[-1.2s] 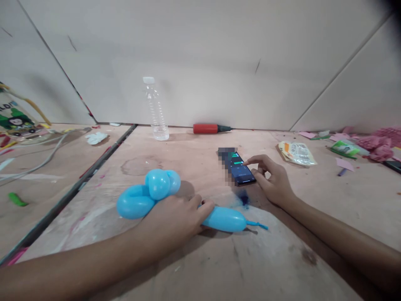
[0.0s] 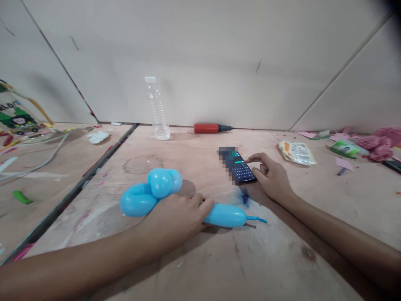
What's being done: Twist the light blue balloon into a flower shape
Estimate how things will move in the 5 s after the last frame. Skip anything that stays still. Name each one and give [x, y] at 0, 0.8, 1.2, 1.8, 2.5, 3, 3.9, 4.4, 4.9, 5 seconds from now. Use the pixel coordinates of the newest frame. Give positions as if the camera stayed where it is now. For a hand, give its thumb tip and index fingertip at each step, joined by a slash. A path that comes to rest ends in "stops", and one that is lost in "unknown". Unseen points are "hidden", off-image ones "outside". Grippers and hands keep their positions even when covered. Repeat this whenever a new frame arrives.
left hand: [203, 223]/[203, 207] [204, 223]/[201, 209] [204, 220]/[203, 208] [192, 216]/[196, 220] [197, 217]/[201, 219] [203, 219]/[212, 206] stops
right hand: [256, 170]/[249, 162] [255, 175]/[247, 175] [254, 175]/[247, 175] [254, 175]/[247, 175] [255, 175]/[246, 175] [254, 173]/[246, 170] [253, 170]/[248, 163] [232, 175]/[241, 148] [233, 147]/[228, 136] [237, 147]/[230, 142]

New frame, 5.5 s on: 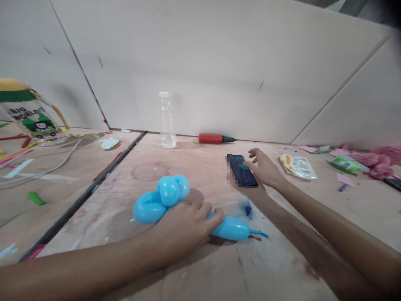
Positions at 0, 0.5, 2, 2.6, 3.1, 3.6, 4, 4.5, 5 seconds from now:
light blue twisted balloon: [179, 200] [180, 199] [185, 201] [252, 207] [269, 195] [242, 214] [222, 229] [211, 203] [216, 202]
black smartphone: [241, 171] [245, 161] [253, 165] stops
left hand: [207, 235]/[217, 215] [208, 235]/[217, 214] [229, 252]/[240, 224] [220, 184]/[239, 181] [240, 221]/[239, 219] unknown
right hand: [244, 162]/[246, 154] [243, 166]/[251, 150] [240, 224]/[233, 220] [257, 188]/[242, 173] [243, 209]/[241, 222] unknown

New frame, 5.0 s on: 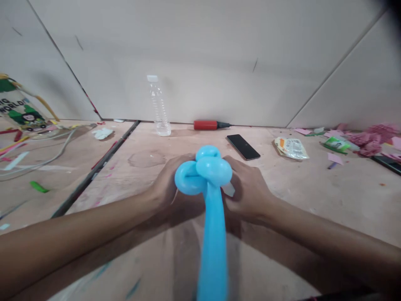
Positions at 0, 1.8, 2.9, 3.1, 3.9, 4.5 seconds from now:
light blue twisted balloon: [209, 181] [202, 175] [215, 180] [215, 179] [210, 179] [220, 181]
left hand: [198, 158]/[200, 170] [190, 167]/[196, 176] [205, 198]/[222, 159] [207, 200]/[221, 164] [226, 196]/[215, 153] [221, 202]/[227, 165]
right hand: [221, 188]/[216, 181] [214, 205]/[211, 173] [213, 186]/[214, 170] [213, 187]/[217, 189] [217, 197]/[209, 171] [228, 182]/[219, 175]

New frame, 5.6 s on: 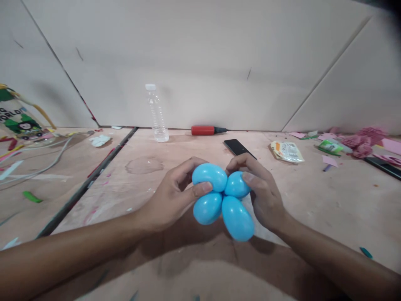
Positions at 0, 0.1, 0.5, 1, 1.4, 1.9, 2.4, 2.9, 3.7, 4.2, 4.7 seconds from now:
light blue twisted balloon: [223, 197] [227, 206] [212, 188] [210, 173] [211, 175] [212, 184] [214, 191] [206, 181] [211, 180] [213, 185] [206, 170]
left hand: [218, 184]/[215, 177] [219, 193]/[219, 179] [208, 169]/[204, 171] [209, 176]/[200, 166] [220, 190]/[206, 169] [215, 183]/[212, 168] [222, 208]/[217, 177] [217, 185]/[198, 176] [215, 183]/[210, 173] [208, 172]/[204, 185] [199, 165]/[193, 159]
right hand: [238, 172]/[232, 173] [238, 169]/[233, 175] [226, 188]/[222, 179] [217, 187]/[224, 151] [220, 192]/[213, 157] [242, 173]/[221, 160] [215, 199]/[209, 183] [213, 191]/[216, 197] [217, 174]/[217, 168] [216, 177]/[218, 167] [217, 179]/[227, 149]

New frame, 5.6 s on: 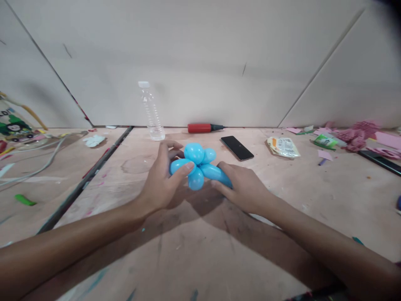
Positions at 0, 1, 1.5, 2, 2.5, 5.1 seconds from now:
light blue twisted balloon: [197, 166] [208, 185] [202, 184] [198, 176] [187, 172] hidden
right hand: [211, 181]/[217, 178] [225, 203]/[211, 192] [225, 198]/[219, 203] [216, 197]/[209, 176] [196, 194]/[197, 177] unknown

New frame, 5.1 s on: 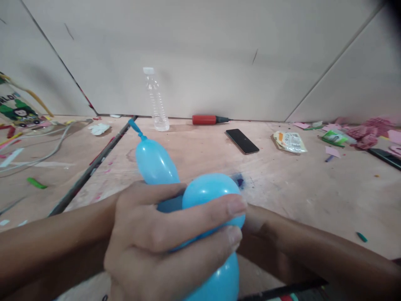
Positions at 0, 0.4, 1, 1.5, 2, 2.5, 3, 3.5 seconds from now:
light blue twisted balloon: hidden hidden [197, 154] [201, 151] [192, 138] [201, 158] [203, 151] [207, 156]

